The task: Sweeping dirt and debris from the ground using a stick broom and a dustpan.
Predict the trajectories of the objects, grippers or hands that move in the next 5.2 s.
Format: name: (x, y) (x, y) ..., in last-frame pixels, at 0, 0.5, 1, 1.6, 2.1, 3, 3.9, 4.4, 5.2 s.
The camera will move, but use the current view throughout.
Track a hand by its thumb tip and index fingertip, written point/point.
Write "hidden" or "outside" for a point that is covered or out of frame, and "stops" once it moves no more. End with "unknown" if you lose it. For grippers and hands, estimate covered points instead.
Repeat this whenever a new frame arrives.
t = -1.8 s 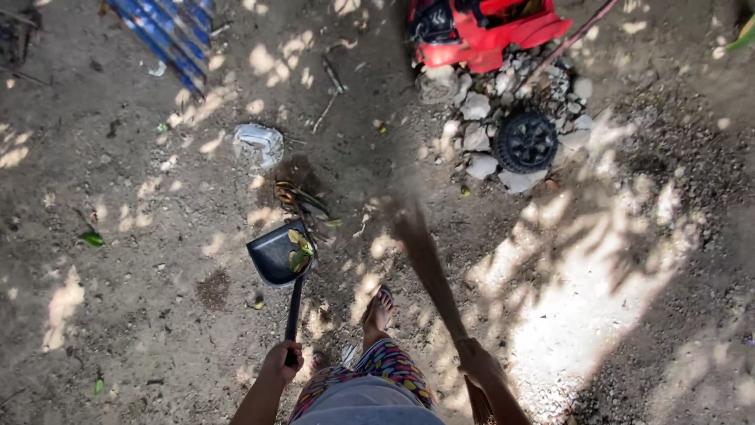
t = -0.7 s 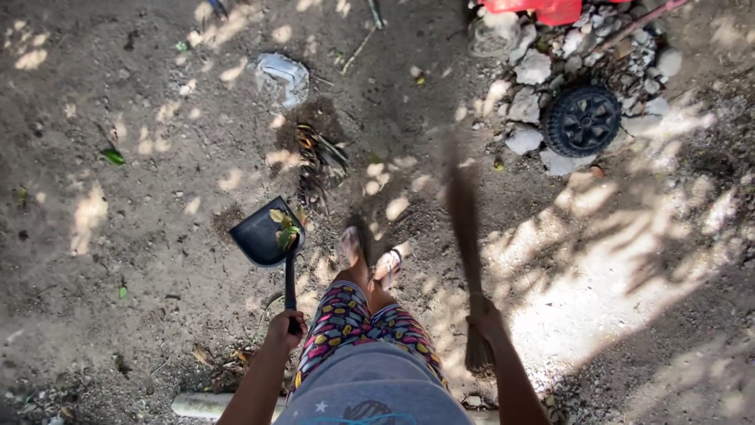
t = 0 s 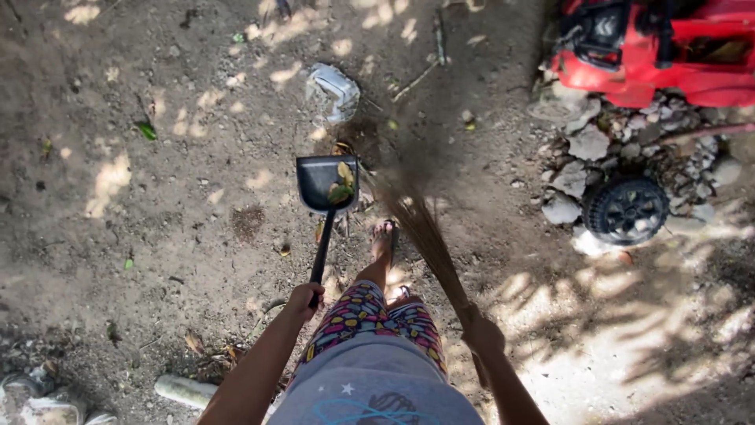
black long-handled dustpan: (327, 189) (264, 189) (236, 192) (278, 170) (327, 72) outside outside outside outside
brown stick broom: (434, 254) (402, 226) (377, 187) (466, 164) (502, 92) outside outside outside outside
dried brown leaf frond: (352, 159) (352, 159) (202, 226) (222, 266) (222, 266) (222, 266) (222, 266) (222, 266) hidden
left hand: (323, 286)/(322, 290) (295, 285)/(300, 285) (281, 277)/(285, 277) (315, 239)/(319, 243) (357, 148)/(356, 150) outside outside outside outside
right hand: (464, 335)/(475, 301) (407, 277)/(417, 266) (418, 260)/(423, 235) (499, 220)/(506, 213) (525, 183)/(535, 167) outside outside outside outside

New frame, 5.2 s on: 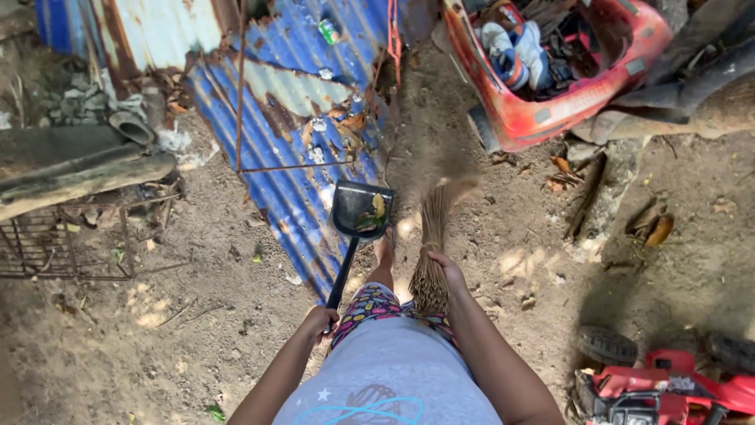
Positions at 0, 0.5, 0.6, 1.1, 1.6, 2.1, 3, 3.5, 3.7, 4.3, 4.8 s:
black long-handled dustpan: (361, 214) (375, 197) (382, 194) (427, 184) (466, 178) (495, 188) (524, 198) (528, 206) (529, 209) (498, 193) (481, 210)
brown stick broom: (433, 244) (472, 242) (481, 253) (534, 227) (575, 203) (594, 221) (587, 306) (534, 347) (529, 338) (479, 391) (448, 336)
left hand: (338, 313)/(338, 318) (332, 289)/(330, 292) (335, 283)/(332, 287) (361, 266)/(360, 268) (391, 252)/(387, 253) (404, 250)/(401, 247) (424, 219)/(422, 220) (440, 206)/(437, 209) (451, 201)/(449, 201) (410, 158)/(407, 158) (410, 167)/(408, 168)
right hand: (431, 251)/(423, 255) (474, 260)/(462, 262) (477, 271)/(465, 273) (527, 248)/(511, 250) (564, 220)/(548, 217) (577, 229)/(567, 225) (583, 310)/(569, 297) (517, 350)/(516, 340) (523, 338)/(520, 327) (472, 379)/(467, 372) (431, 344)/(424, 333)

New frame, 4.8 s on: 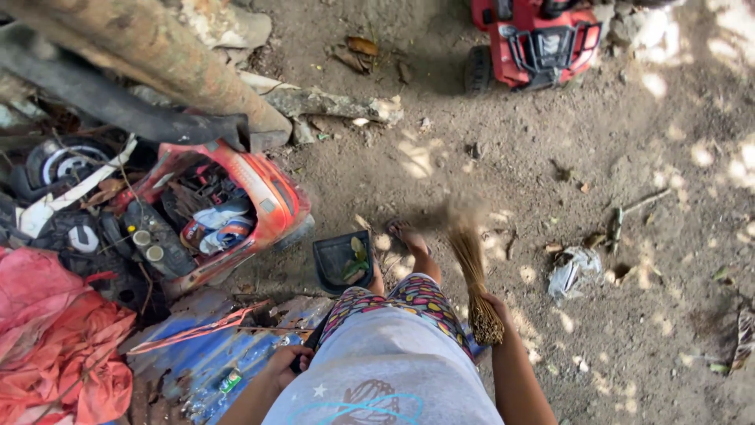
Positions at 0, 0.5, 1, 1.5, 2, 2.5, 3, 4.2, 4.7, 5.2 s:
black long-handled dustpan: (344, 263) (355, 234) (323, 166) (336, 85) outside outside outside outside outside outside
brown stick broom: (472, 272) (504, 278) (454, 206) (467, 74) outside outside outside outside outside outside
left hand: (311, 349)/(312, 352) (315, 336)/(314, 341) (308, 303)/(304, 298) (337, 213)/(334, 212) (383, 96)/(378, 97) outside/(372, 0) outside outside outside outside
right hand: (481, 291)/(472, 297) (511, 274)/(499, 274) (470, 215)/(449, 216) (498, 114)/(479, 115) outside outside outside outside outside outside

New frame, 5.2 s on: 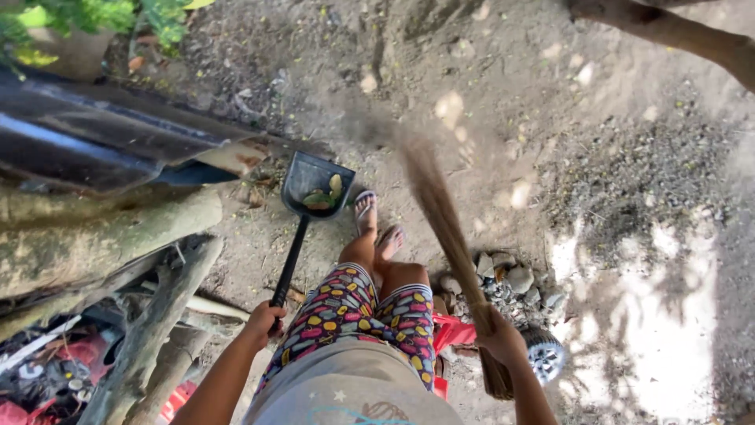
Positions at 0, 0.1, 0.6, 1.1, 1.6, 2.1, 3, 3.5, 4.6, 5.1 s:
black long-handled dustpan: (316, 190) (320, 184) (354, 169) (395, 169) (362, 187) (346, 221) (333, 230) (382, 299) (310, 360) (354, 341)
brown stick broom: (455, 254) (497, 254) (560, 228) (634, 219) (540, 207) (585, 122) (506, 113) (424, 230) (410, 240) (420, 239)
left hand: (285, 312)/(280, 310) (291, 305)/(286, 303) (358, 289)/(357, 290) (390, 285)/(389, 287) (384, 294)/(383, 296) (388, 297)/(389, 302) (428, 300)/(429, 300) (490, 326)/(486, 323) (458, 378)/(442, 374) (472, 354)/(468, 354)
right hand: (475, 343)/(491, 303) (501, 337)/(524, 304) (559, 287)/(569, 270) (616, 280)/(633, 260) (574, 270)/(573, 233) (599, 178)/(612, 160) (561, 150)/(546, 134) (500, 224)/(464, 215) (454, 255)/(453, 247) (467, 237)/(458, 231)

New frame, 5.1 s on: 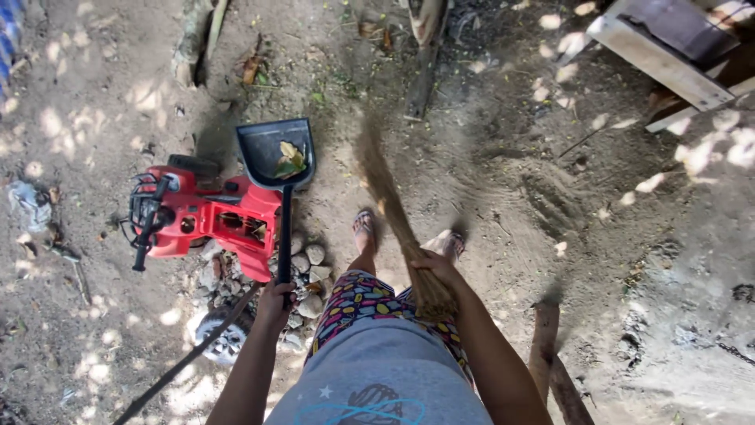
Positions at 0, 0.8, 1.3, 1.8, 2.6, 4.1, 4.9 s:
black long-handled dustpan: (278, 159) (390, 197) (382, 206) (371, 212) (414, 195) (465, 204) (475, 213)
brown stick broom: (399, 218) (577, 257) (579, 237) (607, 160) (651, 195) (635, 372) (635, 369)
left hand: (290, 284)/(287, 280) (389, 317)/(387, 312) (379, 343)/(375, 340) (366, 345)/(365, 349) (374, 325)/(372, 326) (396, 303)/(395, 306) (398, 312)/(397, 303)
right hand: (412, 262)/(408, 253) (592, 286)/(569, 288) (581, 254)/(568, 252) (613, 187)/(599, 188) (655, 217)/(645, 205) (602, 416)/(629, 408) (603, 408)/(618, 398)

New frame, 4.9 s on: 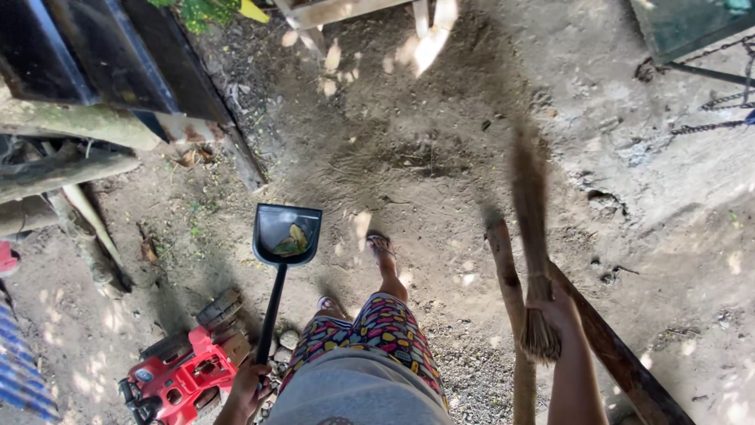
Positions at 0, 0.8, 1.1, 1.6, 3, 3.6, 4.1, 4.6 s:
black long-handled dustpan: (287, 237) (322, 214) (316, 220) (296, 226) (332, 195) (340, 179) (338, 191) (332, 193)
brown stick broom: (533, 242) (456, 288) (412, 266) (412, 326) (491, 193) (453, 191) (434, 178) (439, 122)
left hand: (267, 366)/(265, 359) (277, 318)/(270, 302) (261, 320)/(256, 303) (243, 309)/(243, 300) (330, 253)/(327, 254) (351, 225)/(355, 237) (354, 233)/(353, 229) (354, 231)/(348, 226)
right hand: (526, 303)/(544, 279) (445, 343)/(457, 326) (393, 291)/(396, 289) (402, 365)/(403, 356) (479, 258)/(496, 232) (521, 261)/(509, 213) (493, 222)/(487, 197) (489, 174)/(486, 133)

